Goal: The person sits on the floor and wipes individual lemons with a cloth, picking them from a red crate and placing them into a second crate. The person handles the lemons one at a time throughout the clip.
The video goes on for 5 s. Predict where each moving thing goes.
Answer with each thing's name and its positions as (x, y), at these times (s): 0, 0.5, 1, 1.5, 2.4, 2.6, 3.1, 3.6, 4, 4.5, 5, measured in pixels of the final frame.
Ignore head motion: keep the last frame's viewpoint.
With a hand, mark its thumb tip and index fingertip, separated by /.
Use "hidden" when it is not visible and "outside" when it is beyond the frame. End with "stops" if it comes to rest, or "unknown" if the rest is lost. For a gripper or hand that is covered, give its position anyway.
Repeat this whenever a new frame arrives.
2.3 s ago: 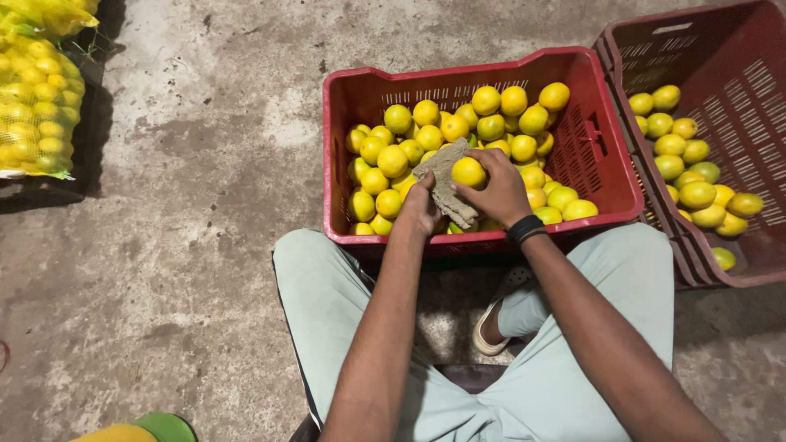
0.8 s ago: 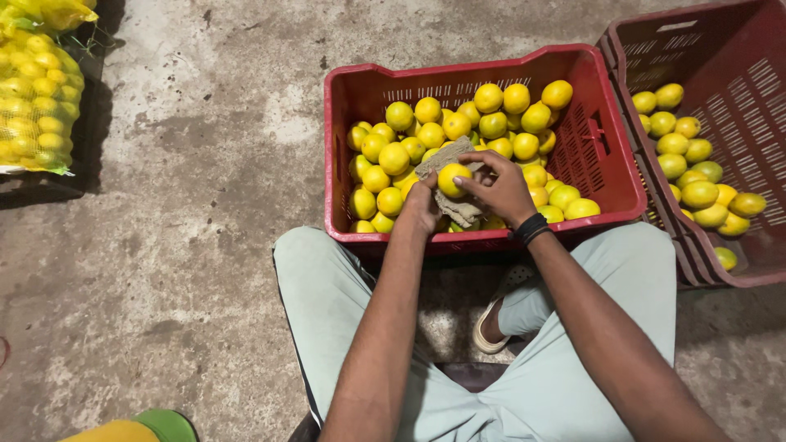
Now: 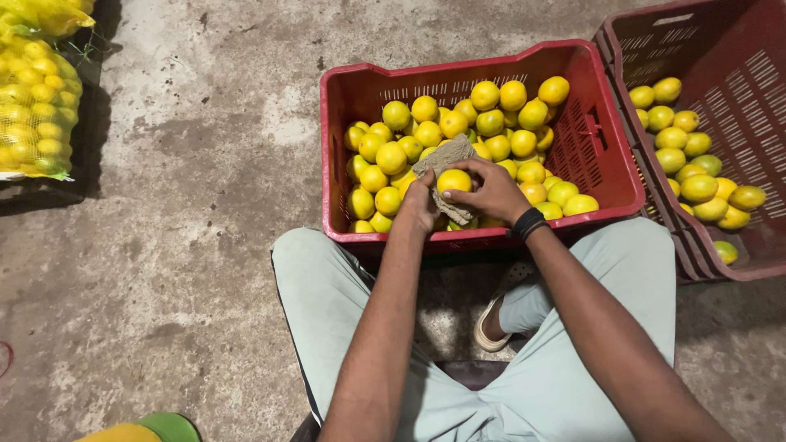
yellow lemon: (454, 184) (460, 175) (471, 167) (455, 178) (453, 180) (470, 167) (467, 167) (461, 174) (456, 186) stops
right hand: (448, 197)/(450, 172) (449, 190)/(459, 154) (459, 180)/(474, 146) (450, 193)/(460, 165) (448, 189)/(451, 169) (456, 177)/(475, 147) (454, 180)/(469, 149) (452, 189)/(454, 159) (450, 190)/(463, 172) (453, 203)/(450, 175) (457, 195)/(452, 172)

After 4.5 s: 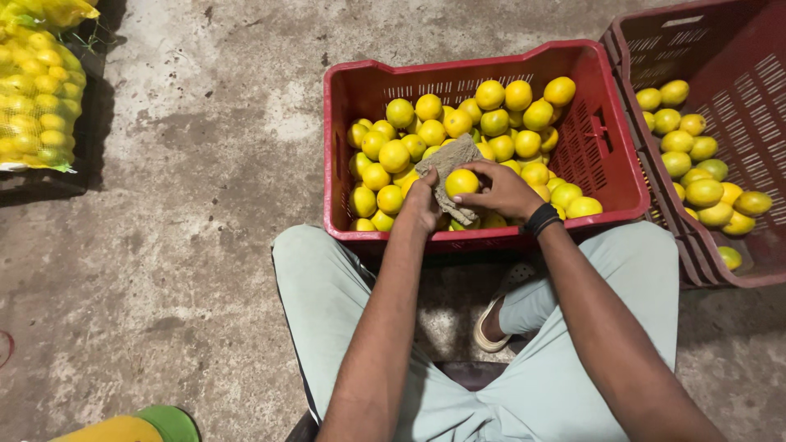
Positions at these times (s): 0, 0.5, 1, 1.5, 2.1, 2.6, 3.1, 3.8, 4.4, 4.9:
yellow lemon: (462, 184) (459, 181) (471, 164) (473, 161) (460, 179) (475, 168) (470, 177) (474, 165) (470, 180) (463, 175)
right hand: (456, 201)/(454, 173) (461, 193)/(456, 170) (467, 182)/(478, 148) (463, 181)/(476, 146) (456, 198)/(455, 171) (457, 191)/(459, 159) (457, 197)/(456, 171) (462, 183)/(467, 154) (452, 201)/(452, 171) (455, 197)/(455, 160)

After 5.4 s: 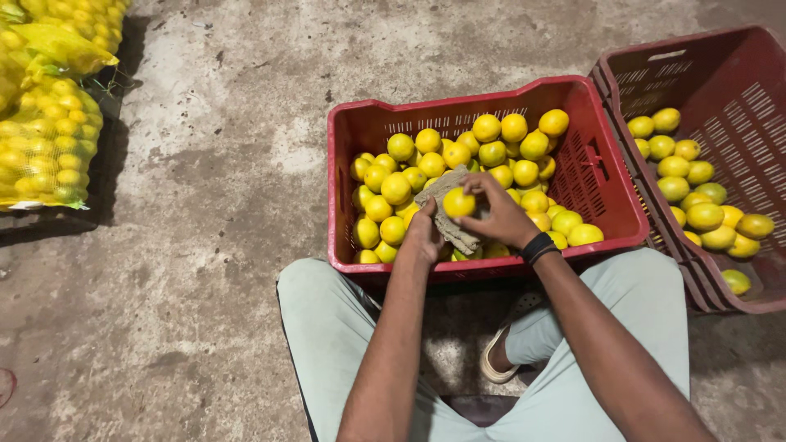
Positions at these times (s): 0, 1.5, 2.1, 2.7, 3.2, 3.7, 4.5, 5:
grey-beige cloth: (447, 211) (463, 213) (466, 213) (462, 216) (462, 200) (457, 198) (454, 210) (454, 205)
yellow lemon: (459, 203) (653, 132) stops
yellow lemon: (513, 128) (513, 128) (512, 128) (499, 187) (463, 232) (464, 220) (473, 217) (466, 214)
right hand: (456, 221)/(466, 191) (517, 174)/(523, 161) (513, 138)/(507, 118) (501, 209)/(497, 176) (458, 246)/(457, 213) (456, 237)/(462, 198) (462, 233)/(480, 205) (460, 231)/(479, 201)

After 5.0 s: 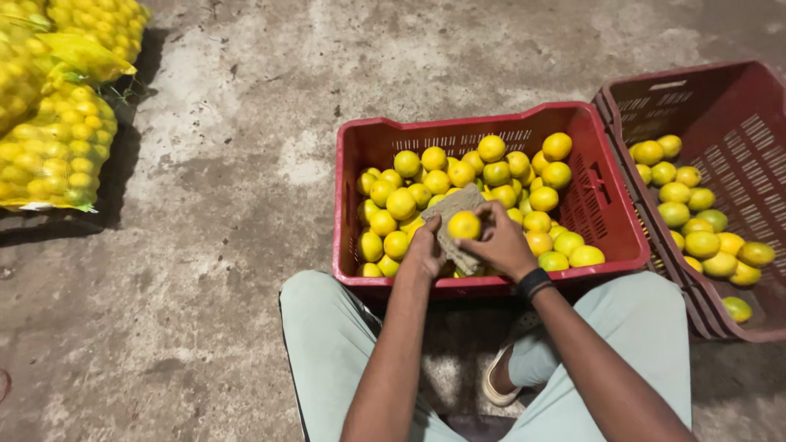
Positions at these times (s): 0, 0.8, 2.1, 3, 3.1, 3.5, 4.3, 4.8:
right hand: (459, 244)/(477, 215) (461, 235)/(474, 203) (460, 233)/(471, 201) (459, 232)/(473, 199) (457, 238)/(465, 208) (456, 245)/(458, 215) (457, 239)/(462, 214) (454, 248)/(458, 221)

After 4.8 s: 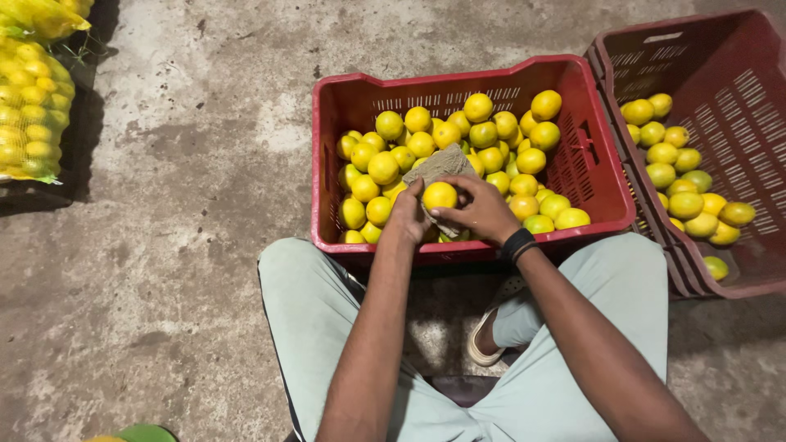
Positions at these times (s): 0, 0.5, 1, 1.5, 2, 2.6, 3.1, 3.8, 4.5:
yellow lemon: (440, 198) (441, 199) (454, 183) (458, 182) (451, 183) (445, 194) (448, 196) (458, 182) (449, 196)
right hand: (439, 211)/(444, 183) (436, 215)/(441, 185) (440, 201)/(453, 168) (445, 196)/(457, 170) (446, 196)/(450, 169) (439, 210)/(442, 180) (436, 212)/(443, 180) (449, 195)/(449, 171) (438, 209)/(439, 182)

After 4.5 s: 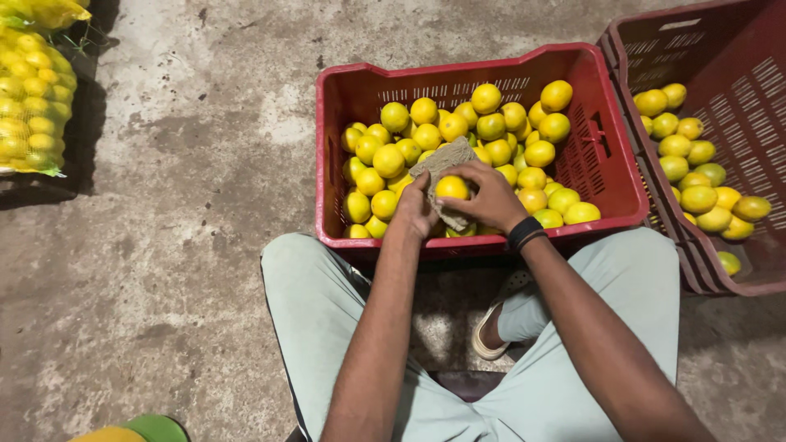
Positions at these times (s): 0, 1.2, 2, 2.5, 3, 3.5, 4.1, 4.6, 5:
grey-beige cloth: (447, 171) (441, 176) (441, 169) (442, 171) (456, 183) (457, 183) (454, 184) (452, 181) (439, 187)
yellow lemon: (452, 189) (454, 183) (446, 194) (455, 188) (614, 108) (654, 153) stops
orange-tinged lemon: (532, 200) (532, 200) (532, 200) (532, 200) (532, 200) hidden hidden (497, 162) (452, 180)
right hand: (441, 203)/(442, 175) (447, 194)/(453, 163) (444, 204)/(446, 173) (445, 202)/(449, 168) (586, 117)/(640, 95) (509, 210)/(511, 195) (523, 190)/(524, 186) (488, 178)/(500, 142) (447, 200)/(449, 158)

